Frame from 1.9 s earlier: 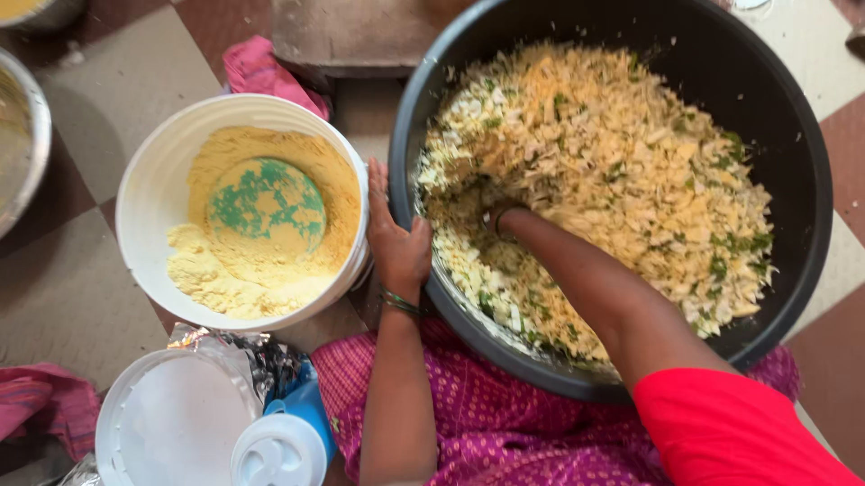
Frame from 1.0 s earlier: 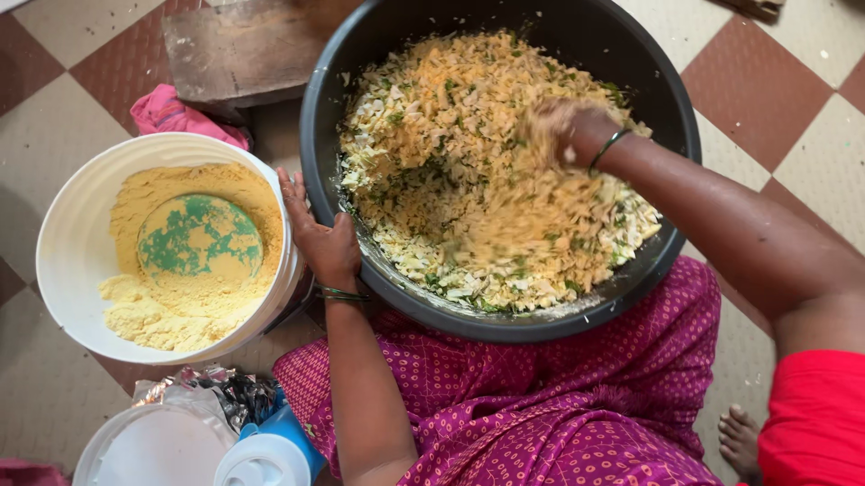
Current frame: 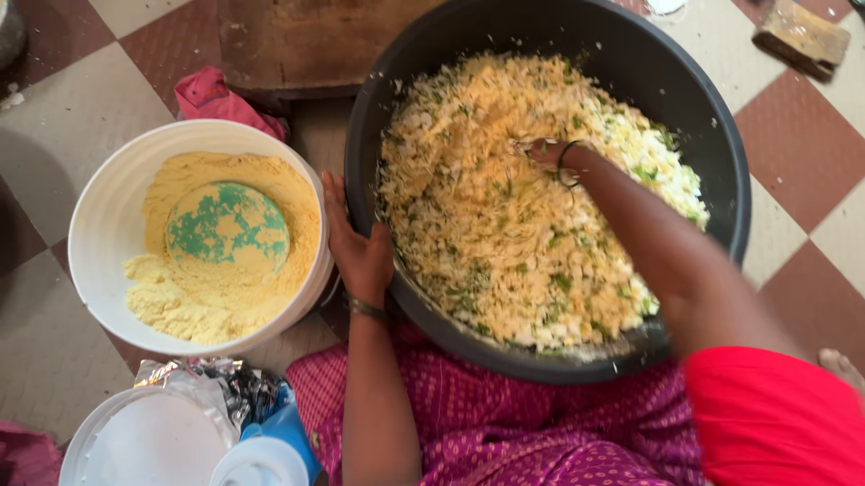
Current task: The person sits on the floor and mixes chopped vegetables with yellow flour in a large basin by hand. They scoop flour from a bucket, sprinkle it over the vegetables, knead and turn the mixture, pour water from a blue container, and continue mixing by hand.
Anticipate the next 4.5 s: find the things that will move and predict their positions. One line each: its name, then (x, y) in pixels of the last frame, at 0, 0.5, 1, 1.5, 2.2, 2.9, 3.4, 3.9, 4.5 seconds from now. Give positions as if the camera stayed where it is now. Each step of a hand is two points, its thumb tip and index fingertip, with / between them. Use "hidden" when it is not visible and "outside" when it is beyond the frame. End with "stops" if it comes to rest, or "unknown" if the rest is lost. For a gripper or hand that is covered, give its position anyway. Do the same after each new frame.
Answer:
chopped vegetable and flour mixture: (538, 203) (539, 203) (536, 203) (545, 206) (535, 204) (544, 211) (542, 210) (525, 236) (540, 223)
right hand: (520, 183)/(513, 156) (465, 245)/(456, 224) (511, 171)/(502, 150) (449, 190)/(444, 174) (508, 149)/(500, 134) (434, 204)/(427, 195) (592, 135)/(586, 125) (512, 125)/(511, 118) (565, 225)/(558, 221)

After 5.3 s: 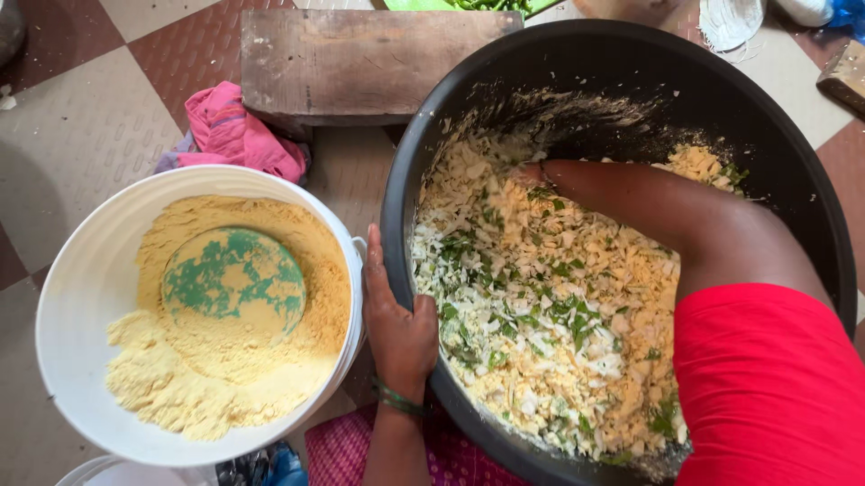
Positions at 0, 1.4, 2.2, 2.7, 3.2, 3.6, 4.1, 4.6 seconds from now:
large black basin: (619, 257) (601, 257) (596, 258) (610, 255) (596, 240) (600, 253) (608, 257) (593, 256)
chopped vegetable and flour mixture: (554, 297) (569, 278) (568, 280) (562, 267) (564, 268) (558, 261) (567, 276) hidden
left hand: (417, 297)/(368, 226) (406, 281)/(354, 213) (405, 295)/(353, 226) (405, 284)/(351, 216) (402, 272)/(345, 207) (415, 273)/(360, 212) (410, 280)/(357, 214) (399, 294)/(346, 226)
right hand: (508, 200)/(509, 187) (579, 228)/(566, 181) (586, 193)/(596, 175) (527, 352)/(517, 335) (668, 298)/(667, 234) (615, 265)/(645, 219) (432, 311)/(407, 266) unknown

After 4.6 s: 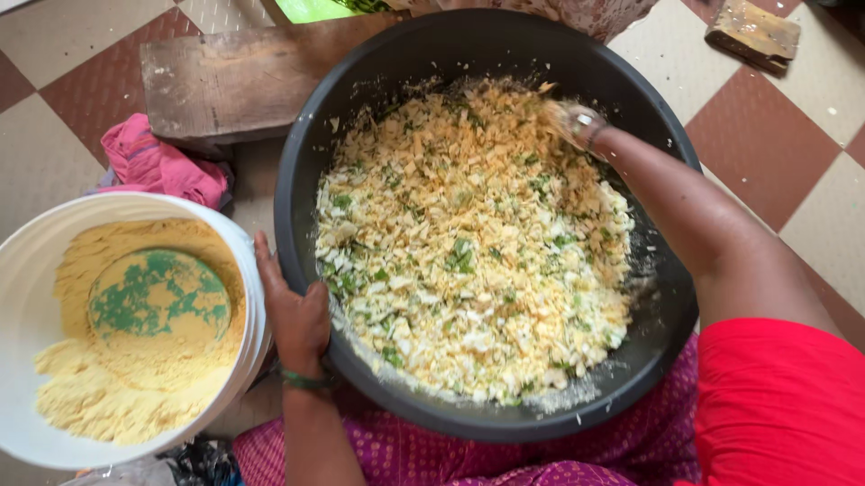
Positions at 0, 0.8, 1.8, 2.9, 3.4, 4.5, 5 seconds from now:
left hand: (318, 286)/(256, 231) (325, 276)/(257, 228) (323, 287)/(253, 237) (332, 246)/(253, 207) (330, 263)/(263, 227) (324, 258)/(250, 216) (320, 243)/(247, 209)

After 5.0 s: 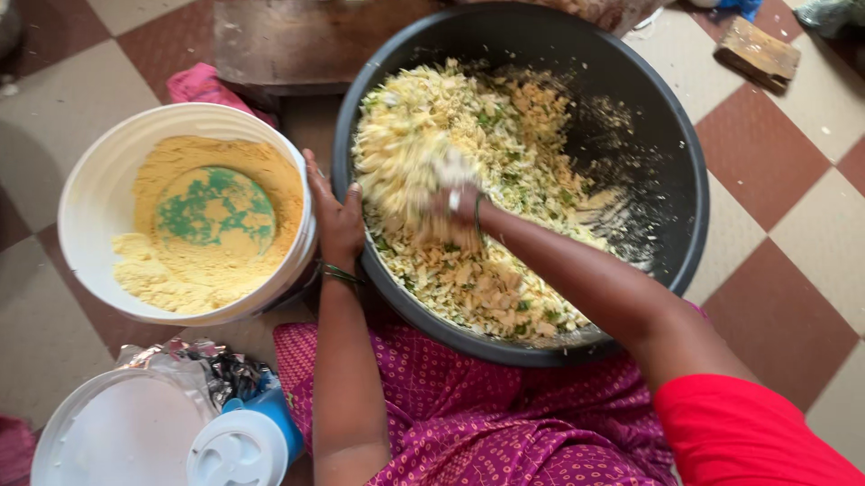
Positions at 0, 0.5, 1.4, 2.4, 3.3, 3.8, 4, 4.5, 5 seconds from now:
large black basin: (520, 184) (513, 191) (515, 198) (490, 193) (493, 193) (502, 197) (518, 201) (534, 198) (537, 203)
chopped vegetable and flour mixture: (476, 205) (468, 220) (468, 235) (461, 209) (479, 231) (495, 239) (488, 233) (479, 221) (490, 224)
left hand: (359, 180)/(302, 141) (351, 197)/(301, 162) (355, 205)/(295, 165) (349, 188)/(310, 143) (371, 243)/(314, 218) (375, 245)/(319, 212) (376, 248)/(322, 213) (371, 224)/(313, 192) (360, 184)/(322, 158)
right hand: (412, 196)/(427, 150) (522, 144)/(522, 140) (512, 217)/(506, 198) (485, 287)/(473, 239) (595, 180)/(587, 178) (589, 180)/(585, 179) (580, 176)/(573, 176) (588, 157)/(574, 163) (508, 95)/(482, 87)

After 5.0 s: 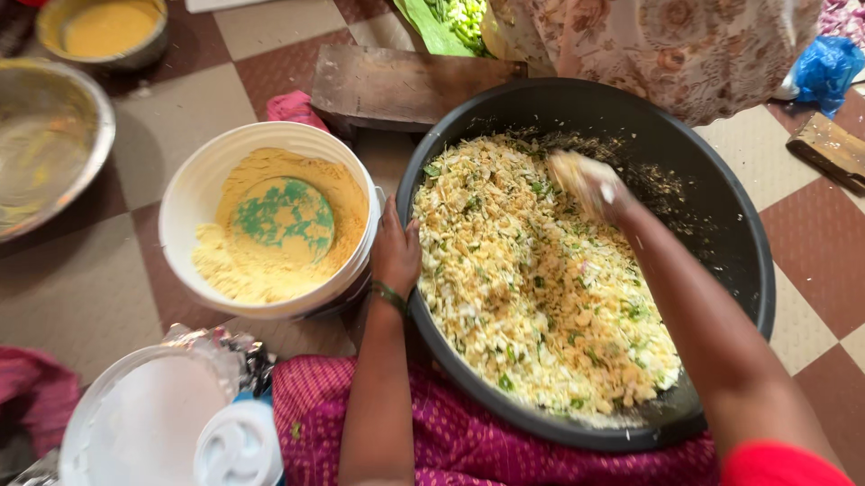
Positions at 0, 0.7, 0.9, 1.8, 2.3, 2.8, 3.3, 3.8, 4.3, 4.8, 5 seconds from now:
large black basin: (585, 263) (580, 265) (576, 262) (572, 264) (582, 257) (584, 259) (579, 254) (585, 257) (594, 243) (577, 241) (587, 250)
chopped vegetable and flour mixture: (534, 277) (520, 292) (532, 287) (513, 305) (547, 287) (543, 279) (565, 275) (559, 275) (560, 267) (577, 262) (579, 269)
left hand: (416, 217)/(387, 189) (413, 231)/(388, 197) (417, 224)/(392, 191) (412, 238)/(391, 200) (426, 221)/(399, 188) (424, 219)/(401, 185) (425, 223)/(403, 186) (425, 221)/(402, 185) (438, 221)/(409, 185) (438, 210)/(412, 172) (437, 206)/(408, 166)
right hand: (571, 157)/(546, 146) (528, 194)/(531, 195) (571, 239)/(569, 239) (524, 200)/(526, 200) (566, 273)/(562, 263) (430, 300)/(428, 252) (573, 243)/(576, 219) (564, 213)/(560, 192) (491, 167)/(497, 158) (494, 187)/(495, 180) (501, 200)/(500, 193)

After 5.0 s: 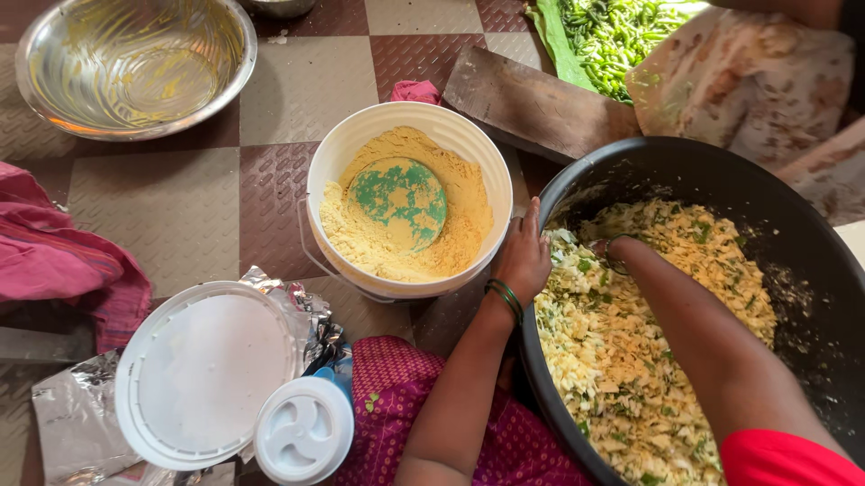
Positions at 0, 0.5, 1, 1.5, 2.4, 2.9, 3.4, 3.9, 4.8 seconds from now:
large black basin: (705, 331) (703, 346) (689, 339) (695, 341) (697, 338) (674, 332) (674, 334) (683, 330) (682, 331)
chopped vegetable and flour mixture: (651, 340) (653, 345) (639, 342) (623, 343) (632, 349) (648, 340) (634, 338) (630, 326) (634, 329)
left hand: (549, 236)/(532, 189) (546, 234)/(528, 190) (519, 241)/(507, 207) (516, 248)/(509, 205) (520, 248)/(515, 203) (517, 243)/(510, 201) (517, 254)/(509, 203) stops
right hand: (589, 246)/(587, 239) (671, 350)/(650, 333) (579, 435)/(565, 414) (602, 291)/(607, 265) (518, 303)/(507, 283) (685, 384)/(640, 335) (635, 443)/(575, 411) (586, 247)/(590, 222) (634, 453)/(625, 395)

